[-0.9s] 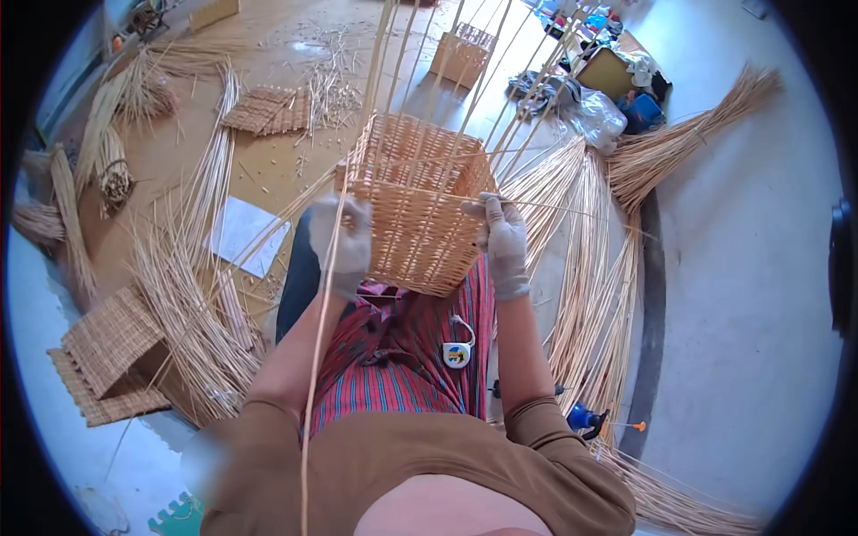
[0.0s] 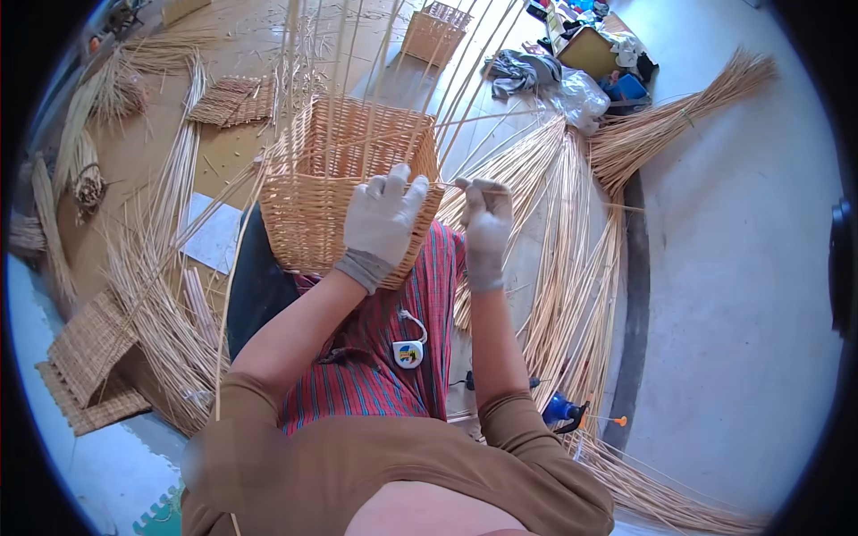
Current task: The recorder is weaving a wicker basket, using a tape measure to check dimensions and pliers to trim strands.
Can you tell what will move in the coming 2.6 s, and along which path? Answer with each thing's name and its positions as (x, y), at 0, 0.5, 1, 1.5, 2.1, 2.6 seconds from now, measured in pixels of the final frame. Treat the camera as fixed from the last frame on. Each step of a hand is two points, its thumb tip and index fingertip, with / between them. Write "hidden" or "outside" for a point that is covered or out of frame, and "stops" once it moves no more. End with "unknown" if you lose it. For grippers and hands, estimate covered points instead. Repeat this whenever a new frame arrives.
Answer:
thin wicker weaving strand: (449, 186) (436, 156) (412, 163) (413, 158) hidden hidden
long thick wicker strand: (221, 346) (221, 346) (221, 346) (221, 346) (251, 374) (224, 374)
left hand: (416, 205)/(426, 175) (441, 203)/(437, 192) (441, 191)/(451, 179) (441, 204)/(445, 186) (305, 214)/(297, 201) (283, 205)/(272, 188)
right hand: (470, 186)/(473, 181) (456, 137)/(454, 119) (472, 114)/(474, 99) (461, 141)/(467, 124) (366, 185)/(368, 174) (283, 267)/(273, 245)

